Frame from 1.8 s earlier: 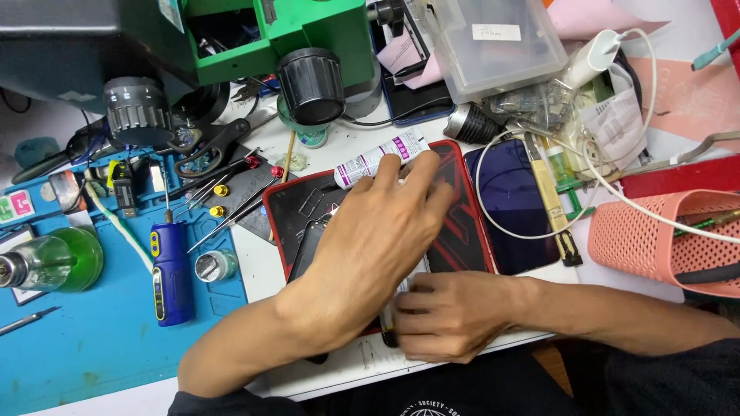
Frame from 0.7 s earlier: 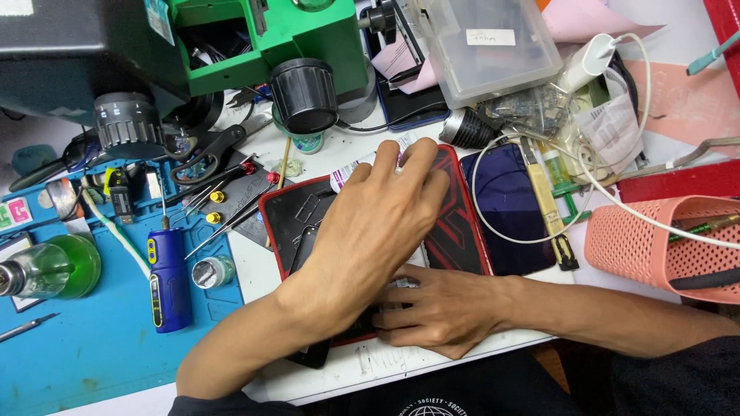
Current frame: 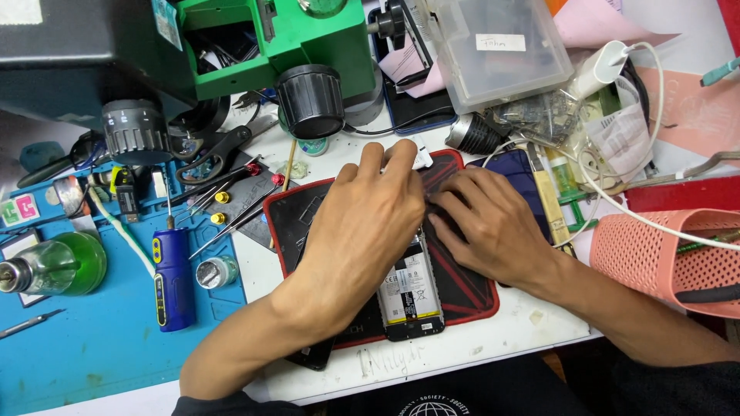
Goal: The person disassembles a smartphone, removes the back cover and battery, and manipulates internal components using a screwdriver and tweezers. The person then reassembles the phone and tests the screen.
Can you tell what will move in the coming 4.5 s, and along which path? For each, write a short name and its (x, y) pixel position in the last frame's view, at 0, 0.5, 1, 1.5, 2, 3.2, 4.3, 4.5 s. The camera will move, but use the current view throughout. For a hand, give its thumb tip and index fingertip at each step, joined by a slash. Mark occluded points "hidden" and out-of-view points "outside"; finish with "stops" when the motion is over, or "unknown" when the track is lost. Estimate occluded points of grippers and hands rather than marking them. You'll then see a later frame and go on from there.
left hand: (395, 187)/(397, 188) (393, 189)/(397, 190) (383, 201)/(383, 202) (370, 221)/(392, 209) (367, 209)/(375, 208) (416, 188)/(419, 199) (418, 194)/(431, 190) (411, 188)/(420, 189)
right hand: (434, 209)/(439, 200) (432, 210)/(425, 185) (428, 208)/(428, 193) (424, 211)/(433, 208) (410, 237)/(420, 195) (423, 231)/(437, 204) stops

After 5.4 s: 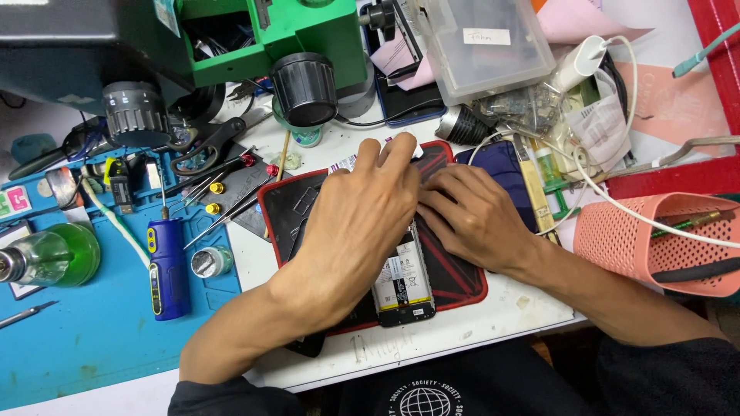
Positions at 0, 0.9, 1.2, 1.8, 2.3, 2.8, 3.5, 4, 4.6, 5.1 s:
opened smartphone with exposed battery: (400, 266) (399, 261) (400, 261) (405, 267) (416, 281) (413, 275) (408, 273) (411, 272) stops
left hand: (385, 185)/(392, 188) (352, 205)/(372, 187) (372, 201)/(379, 203) (392, 214)/(398, 209) (417, 209)/(413, 219) (406, 200)/(408, 208) (397, 200)/(405, 203) (407, 212)/(416, 205) (384, 215)/(392, 216) (389, 214)/(394, 217)
right hand: (421, 200)/(423, 198) (422, 204)/(422, 195) (419, 202)/(421, 191) (423, 203)/(415, 189) (435, 207)/(429, 194) (429, 202)/(428, 197) (428, 202)/(428, 200) (431, 207)/(431, 198) (445, 197)/(420, 193) (439, 197)/(421, 193)

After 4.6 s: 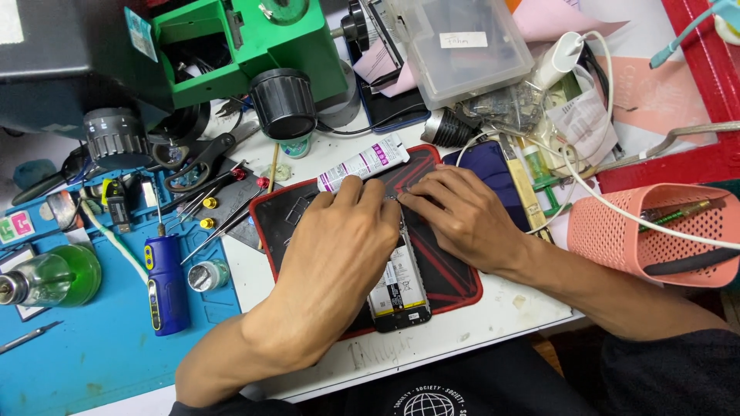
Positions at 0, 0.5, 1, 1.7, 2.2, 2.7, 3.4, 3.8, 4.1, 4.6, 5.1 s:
left hand: (368, 221)/(375, 221) (372, 221)/(378, 223) (366, 223)/(380, 216) (361, 227)/(363, 234) (375, 220)/(377, 230) (380, 219)/(388, 215) (364, 220)/(372, 227) (379, 227)/(385, 225) (354, 223)/(358, 232) (366, 226)/(374, 230) (351, 233)/(357, 235)
right hand: (430, 200)/(404, 197) (424, 201)/(405, 198) (404, 216)/(410, 213) (400, 226)/(399, 211) (401, 223)/(403, 213) (402, 219)/(410, 214) (401, 224)/(404, 213) (404, 222)/(413, 216) (401, 224)/(400, 213) (402, 225)/(406, 220) (397, 237)/(395, 208)

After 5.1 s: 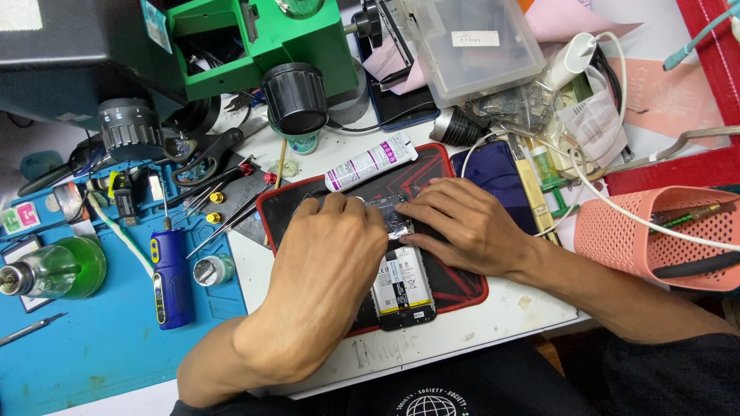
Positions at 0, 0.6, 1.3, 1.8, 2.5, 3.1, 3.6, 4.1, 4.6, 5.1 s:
left hand: (356, 232)/(362, 234) (354, 231)/(361, 236) (352, 220)/(359, 238) (352, 218)/(362, 223) (346, 231)/(361, 221) (342, 228)/(329, 231) (343, 242)/(339, 239) (296, 241)/(301, 252) (301, 263)/(329, 251) (330, 253)/(346, 243)

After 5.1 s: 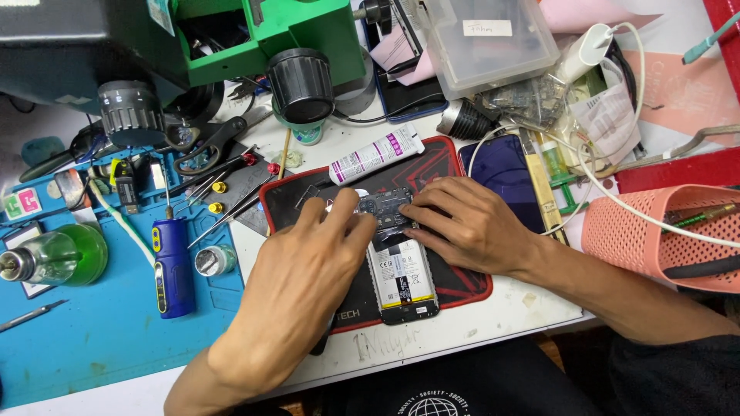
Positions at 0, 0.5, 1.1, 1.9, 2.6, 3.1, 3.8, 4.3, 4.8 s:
left hand: (333, 246)/(350, 236) (326, 242)/(338, 243) (323, 245)/(341, 229) (315, 250)/(353, 229) (322, 253)/(324, 234) (314, 242)/(340, 228) (313, 234)/(338, 218) (303, 236)/(349, 188) (305, 225)/(344, 188)

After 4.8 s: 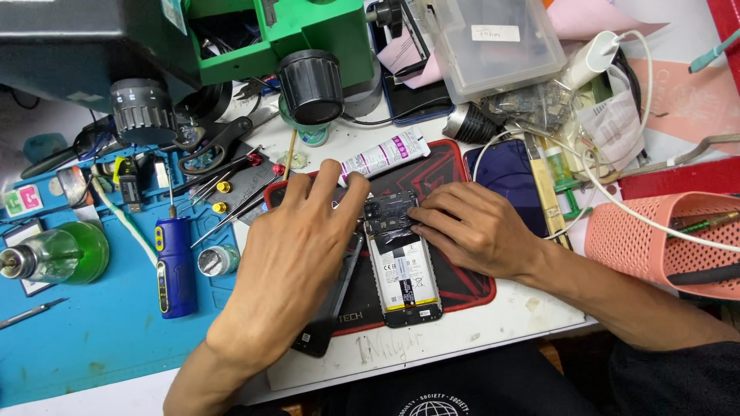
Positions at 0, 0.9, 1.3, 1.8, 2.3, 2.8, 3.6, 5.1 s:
left hand: (310, 225)/(350, 189) (323, 237)/(350, 225) (295, 211)/(328, 195) (295, 201)/(326, 187) (286, 206)/(314, 196) (303, 198)/(329, 190) (292, 222)/(313, 221) (324, 234)/(333, 237)
right hand: (410, 225)/(412, 214) (410, 224)/(417, 215) (414, 222)/(416, 219) (411, 231)/(410, 220) (407, 238)/(409, 223) stops

